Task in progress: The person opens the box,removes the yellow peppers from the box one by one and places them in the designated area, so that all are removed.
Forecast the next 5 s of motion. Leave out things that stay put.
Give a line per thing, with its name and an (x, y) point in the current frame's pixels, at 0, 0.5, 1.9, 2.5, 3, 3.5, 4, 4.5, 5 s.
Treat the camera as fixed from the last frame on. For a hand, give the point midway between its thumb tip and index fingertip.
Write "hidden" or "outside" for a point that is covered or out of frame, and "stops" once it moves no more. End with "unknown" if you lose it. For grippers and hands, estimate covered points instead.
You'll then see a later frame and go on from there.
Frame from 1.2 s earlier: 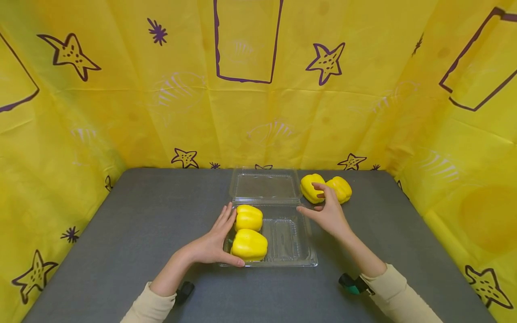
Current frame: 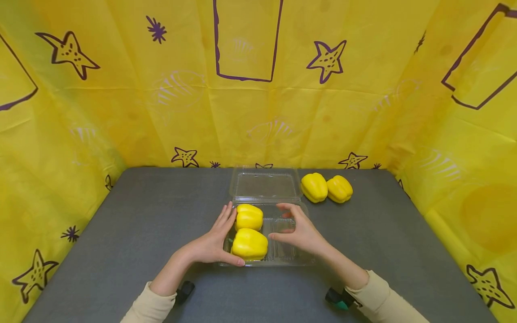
right hand: (271, 221) (261, 235) (250, 246) stops

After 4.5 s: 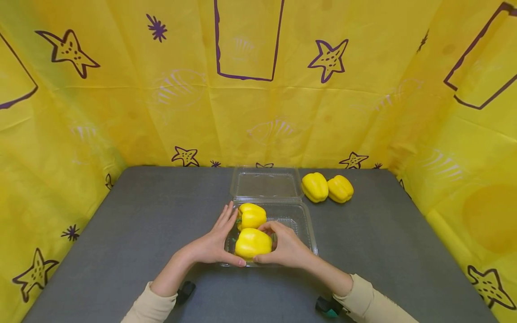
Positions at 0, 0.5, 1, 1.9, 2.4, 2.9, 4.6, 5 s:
large yellow bell pepper: (254, 244) (255, 243) (255, 243) (257, 243) (262, 240) (270, 232) (317, 203) (327, 200)
right hand: (253, 247) (254, 246) (254, 244) (256, 241) (262, 237) (271, 230) (322, 202) (332, 200)

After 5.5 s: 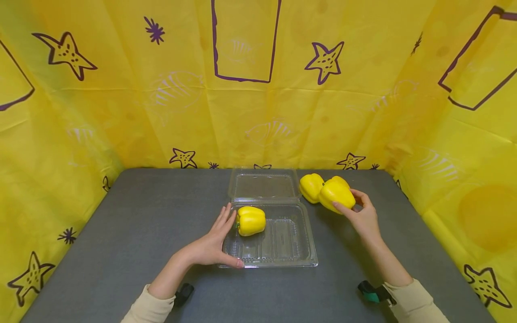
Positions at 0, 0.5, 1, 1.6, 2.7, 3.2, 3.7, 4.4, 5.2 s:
large yellow bell pepper: (337, 196) (348, 195) (358, 192) (369, 191) (364, 194) stops
right hand: (342, 197) (353, 194) (364, 191) (376, 190) (371, 193) (369, 193) (370, 195) (373, 193) (343, 187)

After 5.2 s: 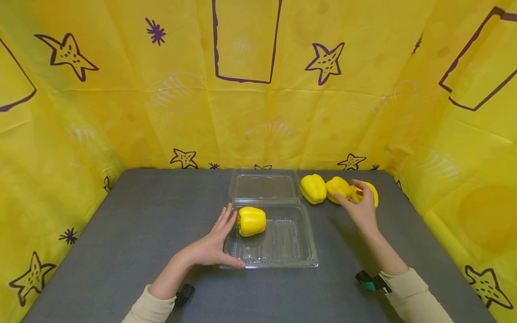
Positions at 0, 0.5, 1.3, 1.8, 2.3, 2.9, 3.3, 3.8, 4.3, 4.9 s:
right hand: (343, 187) (320, 191) (293, 203) (276, 210) (261, 218) (251, 222) (247, 222) (245, 222) (246, 225) (250, 226)

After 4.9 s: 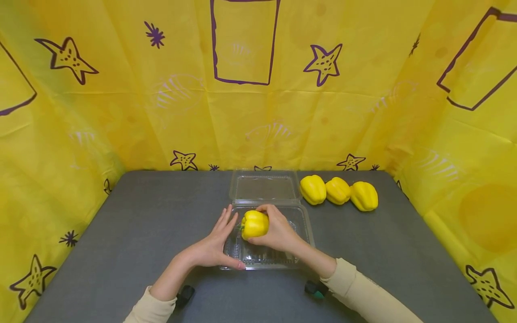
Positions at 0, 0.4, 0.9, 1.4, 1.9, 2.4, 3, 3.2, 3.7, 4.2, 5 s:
yellow bell pepper with green stem: (255, 224) (264, 222) (278, 216) (297, 208) (314, 207) (332, 204) (352, 202) (360, 202) (376, 200) (388, 201) (396, 203)
right hand: (250, 227) (258, 223) (274, 217) (294, 208) (312, 206) (331, 203) (353, 200) (360, 199) (378, 198) (391, 199) (401, 199)

